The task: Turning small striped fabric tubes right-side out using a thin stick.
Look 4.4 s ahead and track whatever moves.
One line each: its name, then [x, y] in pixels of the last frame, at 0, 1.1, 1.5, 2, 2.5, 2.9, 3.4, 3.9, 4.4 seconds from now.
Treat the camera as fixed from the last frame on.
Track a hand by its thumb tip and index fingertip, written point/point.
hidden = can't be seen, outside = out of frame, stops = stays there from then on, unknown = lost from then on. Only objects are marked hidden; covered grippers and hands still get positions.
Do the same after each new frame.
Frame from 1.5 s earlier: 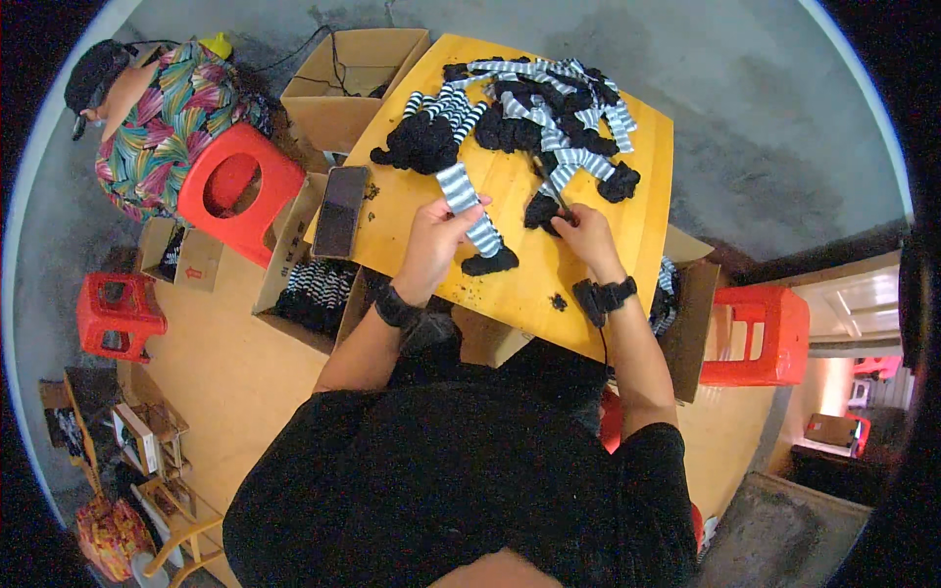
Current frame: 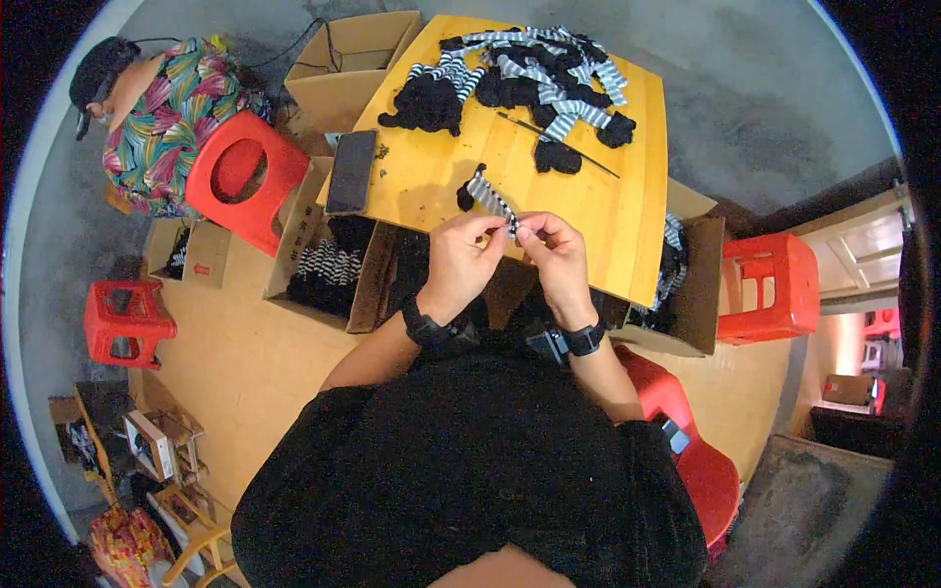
striped fabric tube with black foot: [490, 201] [522, 207] [525, 223] [512, 210] [507, 252] [513, 235] stops
right hand: [518, 231]/[517, 229] [529, 236]/[537, 211] [511, 245]/[517, 218] [525, 234]/[538, 202] [523, 255]/[506, 226] [516, 255]/[524, 220] [512, 249]/[523, 224] [521, 237]/[530, 230] [530, 230]/[543, 225]

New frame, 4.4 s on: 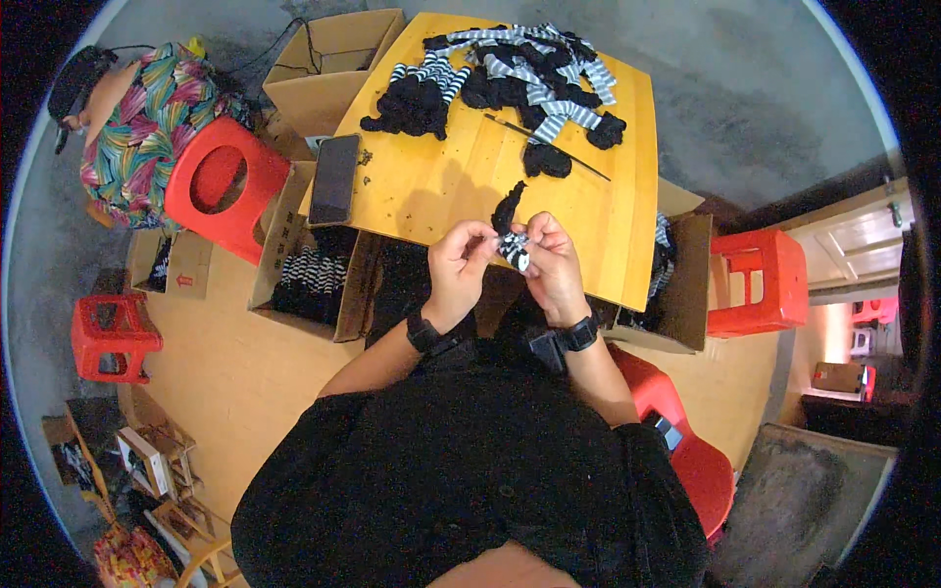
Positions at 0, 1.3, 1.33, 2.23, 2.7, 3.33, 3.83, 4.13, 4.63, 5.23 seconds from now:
striped fabric tube with black foot: [510, 240] [493, 253] [493, 250] [508, 213] [560, 215] [575, 223] [535, 220] [466, 204] [404, 172] [441, 167]
thin dark stick: [547, 146] [547, 146] [547, 146] [547, 146] [547, 146] [547, 146] [547, 146] [547, 146] [551, 145] [502, 231]
left hand: [495, 241]/[493, 238] [498, 236]/[500, 234] [499, 239]/[501, 235] [506, 238]/[504, 238] [548, 228]/[548, 227] [565, 251]/[562, 251] [536, 243]/[533, 240] [470, 182]/[477, 185] [383, 135]/[402, 148] [404, 128]/[434, 141]
right hand: [523, 239]/[536, 235] [519, 254]/[516, 234] [519, 257]/[513, 230] [524, 236]/[525, 213] [565, 237]/[569, 204] [572, 236]/[588, 217] [541, 227]/[548, 222] [499, 216]/[501, 208] [568, 168]/[571, 159] [541, 284]/[536, 274]

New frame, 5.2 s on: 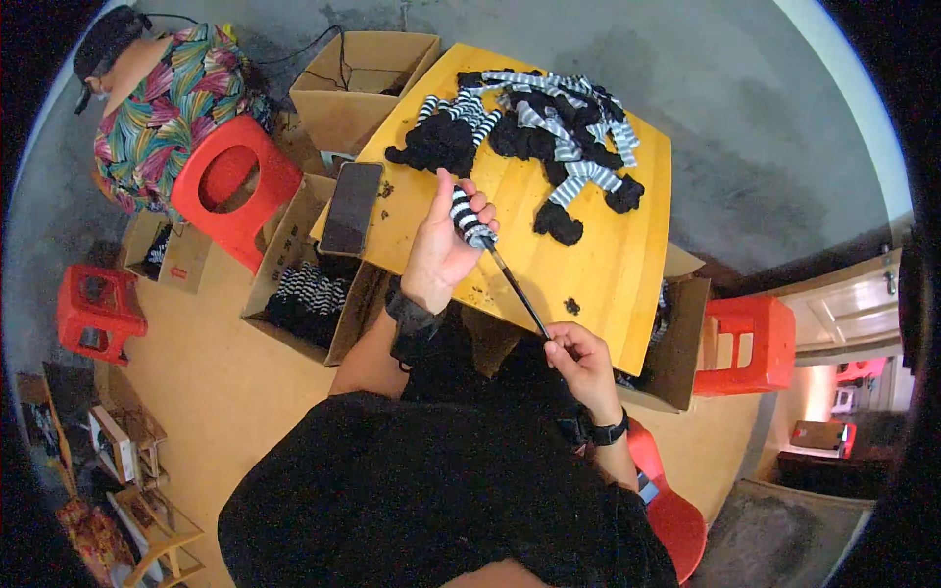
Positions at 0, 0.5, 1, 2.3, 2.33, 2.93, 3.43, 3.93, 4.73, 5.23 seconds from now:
striped fabric tube with black foot: [469, 219] [500, 249] [503, 237] [499, 263] [499, 266] [498, 254] [491, 272] [483, 286] [500, 287] [497, 283]
thin dark stick: [516, 288] [520, 307] [523, 308] [528, 328] [528, 331] hidden hidden hidden hidden hidden
left hand: [438, 173]/[466, 191] [496, 219]/[515, 236] [527, 242]/[544, 249] [471, 230]/[507, 213] [471, 232]/[508, 217] [480, 225]/[512, 235] [505, 258]/[509, 234] [489, 251]/[500, 261] [523, 283]/[525, 303] [487, 257]/[524, 267]
right hand: [549, 345]/[545, 335] [536, 348]/[529, 333] [529, 322]/[523, 316] [533, 341]/[527, 332] [533, 341]/[527, 331] [513, 327]/[509, 331] [539, 337]/[535, 327] [535, 349]/[523, 351] [527, 341]/[522, 345] [525, 338]/[513, 345]

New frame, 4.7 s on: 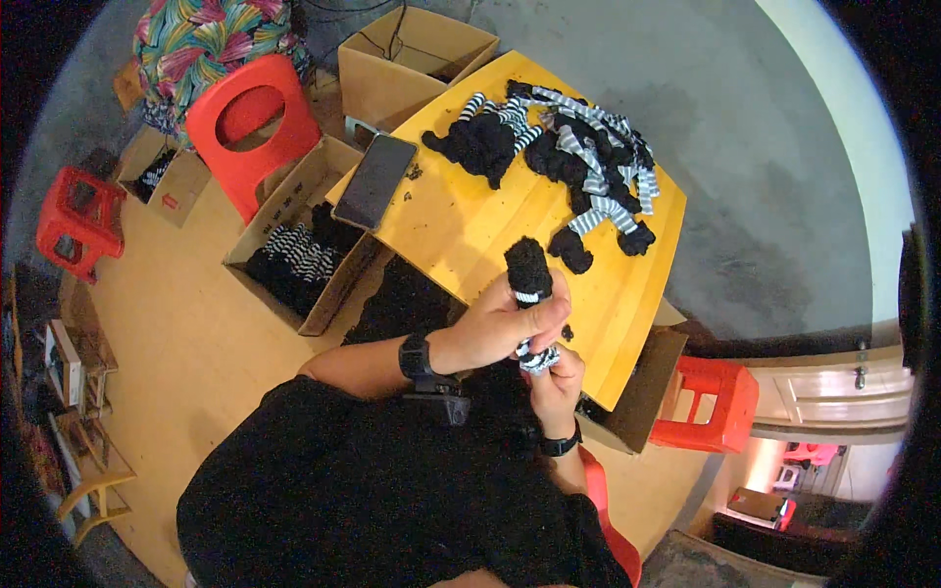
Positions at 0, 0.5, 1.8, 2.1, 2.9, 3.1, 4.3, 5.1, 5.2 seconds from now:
striped fabric tube with black foot: [532, 298] [537, 295] [533, 288] [537, 286] [534, 299] [526, 296] [548, 281] [561, 309] [551, 299]
left hand: [559, 300]/[550, 319] [539, 267]/[560, 284] [536, 261]/[551, 265] [536, 254]/[554, 267] [546, 260]/[559, 259] [529, 247]/[546, 255] [513, 217]/[564, 232] [545, 300]/[552, 291] [536, 281]/[541, 275]
right hand: [530, 355]/[521, 358] [527, 352]/[512, 356] [543, 355]/[529, 359] [542, 354]/[531, 357] [535, 353]/[520, 356] [530, 356]/[518, 358] [551, 354]/[530, 369] [561, 366]/[533, 384] [559, 359]/[529, 381]

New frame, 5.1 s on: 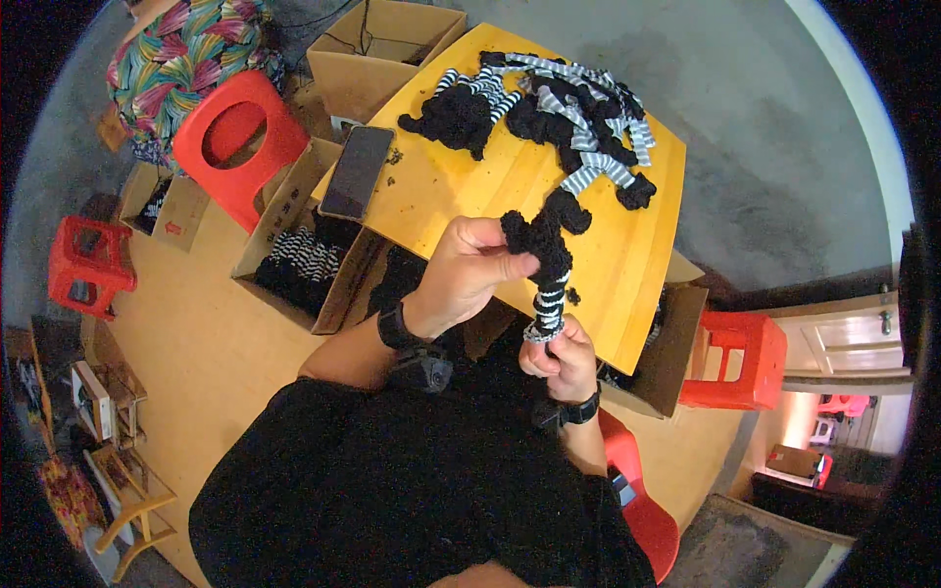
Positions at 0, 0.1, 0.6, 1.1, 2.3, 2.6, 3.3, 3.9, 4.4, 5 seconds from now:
striped fabric tube with black foot: [550, 272] [538, 262] [548, 274] [540, 264] [544, 289] [523, 255] [530, 271] [534, 302] [514, 275] [537, 301]
left hand: [529, 263]/[534, 253] [516, 245]/[520, 237] [532, 258]/[532, 260] [529, 237]/[529, 201] [525, 296]/[530, 283] [501, 228]/[496, 243] [508, 262]/[505, 249] [525, 318]/[518, 299] [489, 267]/[499, 246] [529, 314]/[540, 295]
right hand: [560, 333]/[533, 355] [557, 325]/[530, 352] [561, 326]/[543, 342] [563, 317]/[540, 340] [563, 337]/[541, 352] [557, 322]/[534, 339] [559, 338]/[539, 349] [557, 343]/[548, 353] [553, 337]/[556, 353] [559, 343]/[544, 344]

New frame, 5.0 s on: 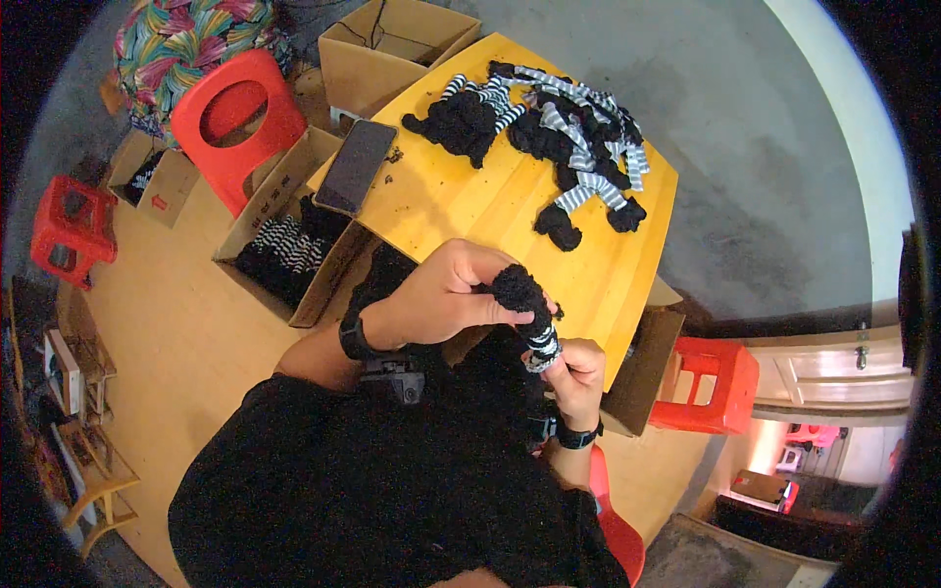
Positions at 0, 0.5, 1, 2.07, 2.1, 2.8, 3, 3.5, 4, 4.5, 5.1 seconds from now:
striped fabric tube with black foot: [531, 313] [552, 305] [517, 281] [510, 273] [516, 272] [497, 280] [503, 288] [502, 282] [503, 241] [516, 277] [512, 228]
thin dark stick: hidden hidden hidden hidden hidden hidden hidden hidden [542, 327] [542, 280] [541, 226]
left hand: [526, 325]/[537, 308] [542, 317]/[520, 316] [510, 257]/[508, 251] [502, 234]/[520, 236] [510, 243]/[527, 245] [478, 225]/[488, 236] [493, 246]/[489, 268] [489, 249]/[480, 268] [483, 205]/[483, 213] [533, 286]/[530, 288] [485, 215]/[508, 216]
right hand: [547, 356]/[531, 356] [560, 356]/[528, 365] [537, 340]/[518, 349] [519, 329]/[500, 337] [517, 326]/[498, 335] [524, 337]/[505, 351] [505, 336]/[488, 349] [519, 331]/[514, 340] [545, 335]/[542, 336] [539, 323]/[531, 335] [532, 260]/[518, 263]

